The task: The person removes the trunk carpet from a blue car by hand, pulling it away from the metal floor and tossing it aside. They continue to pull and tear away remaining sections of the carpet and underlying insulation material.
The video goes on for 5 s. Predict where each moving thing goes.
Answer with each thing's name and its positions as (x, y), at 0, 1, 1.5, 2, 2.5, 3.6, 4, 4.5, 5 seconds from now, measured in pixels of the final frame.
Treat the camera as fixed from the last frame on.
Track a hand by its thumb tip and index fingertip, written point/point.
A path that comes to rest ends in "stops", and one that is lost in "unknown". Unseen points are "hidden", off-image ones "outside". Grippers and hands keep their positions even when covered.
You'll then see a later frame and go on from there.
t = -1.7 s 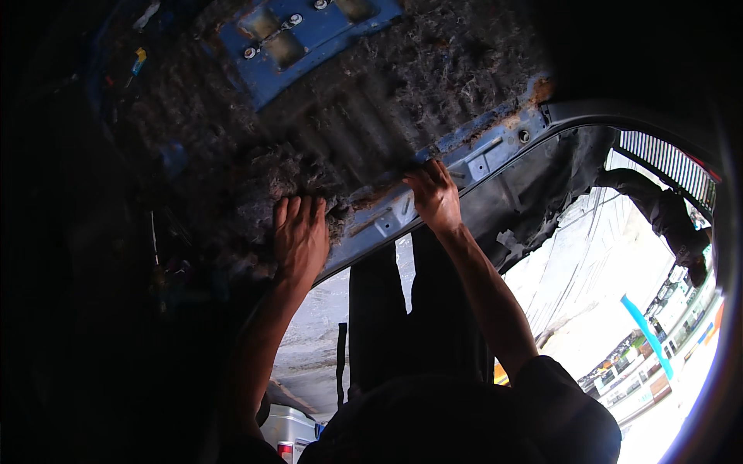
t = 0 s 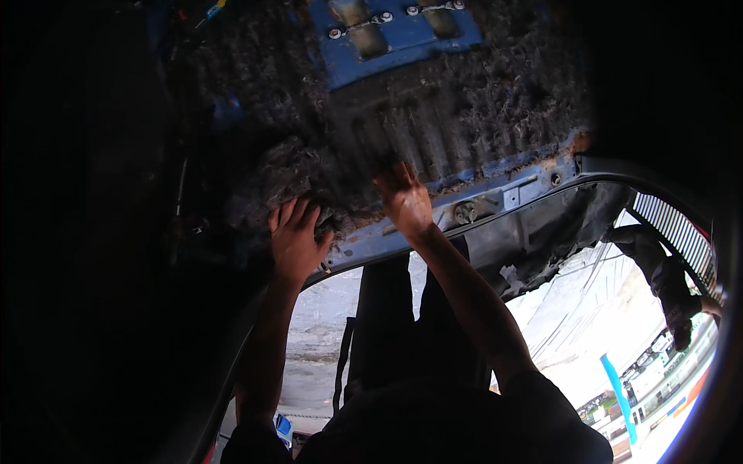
clump of gray felt insulation: (282, 191) (293, 185) (294, 183) (294, 180) (298, 182) (294, 181) (304, 193) stops
clump of gray felt insulation: (499, 104) (499, 104) (499, 104) (499, 104) (499, 104) (494, 83) (511, 83) (500, 93) (499, 81)
left hand: (326, 234)/(317, 207) (339, 226)/(328, 199) (343, 226)/(332, 194) (344, 222)/(334, 192) (335, 221)/(325, 193) (336, 214)/(326, 187) (400, 166)/(395, 135) (441, 74)/(440, 64) (460, 113)/(453, 93)
right hand: (377, 186)/(378, 168) (380, 224)/(382, 214) (398, 136)/(401, 128) (388, 106)/(392, 100) (378, 117)/(383, 106) (434, 108)/(435, 95) (498, 93)/(503, 84) (488, 108)/(487, 102) (484, 105)/(484, 100)

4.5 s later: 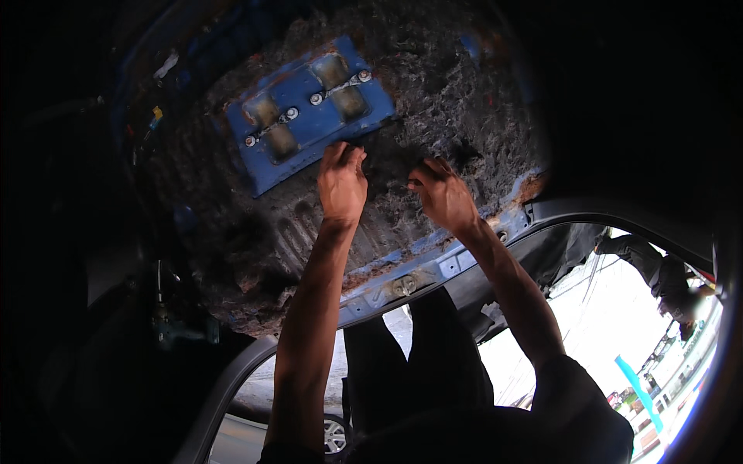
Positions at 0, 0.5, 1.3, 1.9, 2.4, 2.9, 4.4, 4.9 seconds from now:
clump of gray felt insulation: (427, 160) (425, 147) (431, 116) (417, 101) (436, 102) (443, 174) (453, 113) (422, 79)
left hand: (361, 154)/(358, 145) (378, 196)/(368, 178) (394, 197)/(382, 182) (366, 161)/(359, 159) (377, 176)/(372, 168) (423, 220)/(414, 196) (447, 119)/(440, 108) (446, 135)/(434, 110)
right hand: (414, 180)/(413, 173) (410, 177)/(409, 173) (426, 115)/(431, 101) (399, 111)/(400, 105) (426, 110)/(428, 104) (441, 200)/(435, 184) (455, 143)/(461, 126) (446, 92)/(457, 57)

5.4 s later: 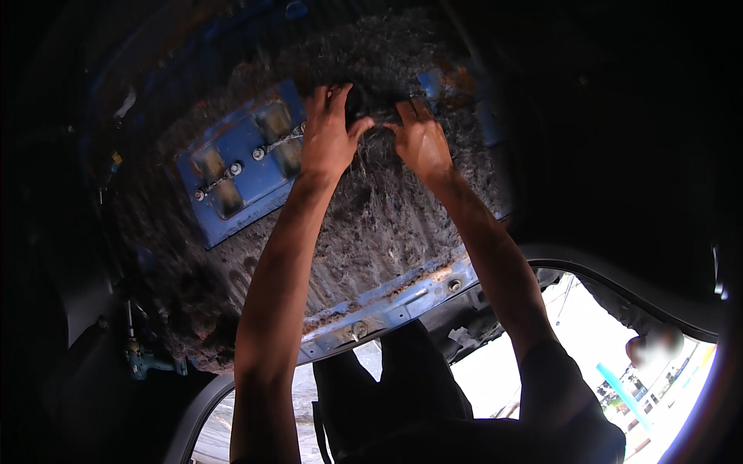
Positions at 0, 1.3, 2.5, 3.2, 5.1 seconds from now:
clump of gray felt insulation: (374, 107) (363, 104) (372, 147) (371, 146) (393, 170)
left hand: (372, 122)/(349, 89) (353, 107)/(335, 72) (326, 178)/(298, 147) stops
right hand: (390, 121)/(396, 104) (377, 124)/(376, 76) (341, 76)/(339, 64) (377, 128)/(372, 121) (378, 100)/(372, 94)

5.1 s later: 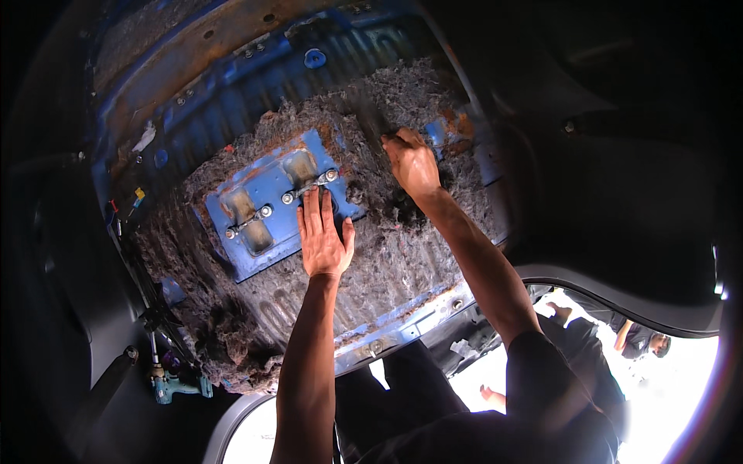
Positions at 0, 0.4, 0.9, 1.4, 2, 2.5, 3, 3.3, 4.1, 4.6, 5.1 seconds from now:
clump of gray felt insulation: (404, 209) (408, 208) (409, 204) (409, 204) (409, 204) (411, 209) (420, 197) stops
right hand: (390, 146)/(385, 140) (400, 168)/(395, 162) (382, 94)/(371, 77) (388, 111)/(379, 95) (400, 135)/(388, 115) (417, 181)/(413, 174) (413, 147)/(397, 122) (420, 165)/(407, 142) (424, 147)/(412, 133) (407, 101)/(393, 82) (403, 91)/(389, 69)

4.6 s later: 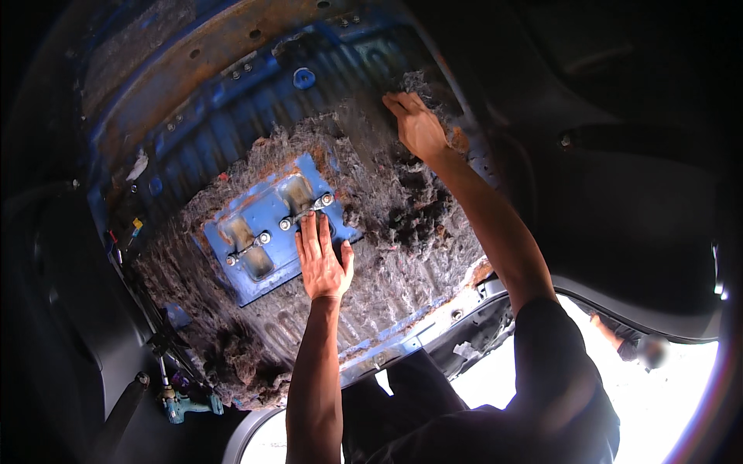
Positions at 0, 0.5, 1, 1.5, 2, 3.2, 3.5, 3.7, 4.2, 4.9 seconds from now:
right hand: (400, 115)/(384, 97) (396, 106)/(380, 83) (419, 138)/(400, 123) (408, 128)/(392, 118) (411, 142)/(393, 127) (415, 104)/(399, 91) (418, 106)/(404, 94) (401, 97)/(389, 77) (425, 133)/(409, 121) (415, 120)/(400, 101)

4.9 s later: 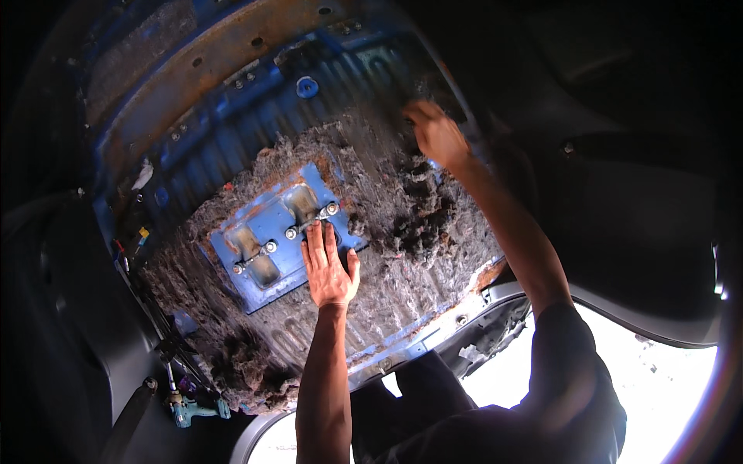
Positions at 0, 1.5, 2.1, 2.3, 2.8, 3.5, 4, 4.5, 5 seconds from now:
right hand: (418, 128)/(403, 108) (428, 105)/(415, 89) (426, 112)/(410, 92) (437, 149)/(424, 129) (442, 149)/(428, 124) (434, 143)/(441, 124) (434, 154)/(438, 137) (444, 147)/(446, 135) (437, 161)/(442, 155)

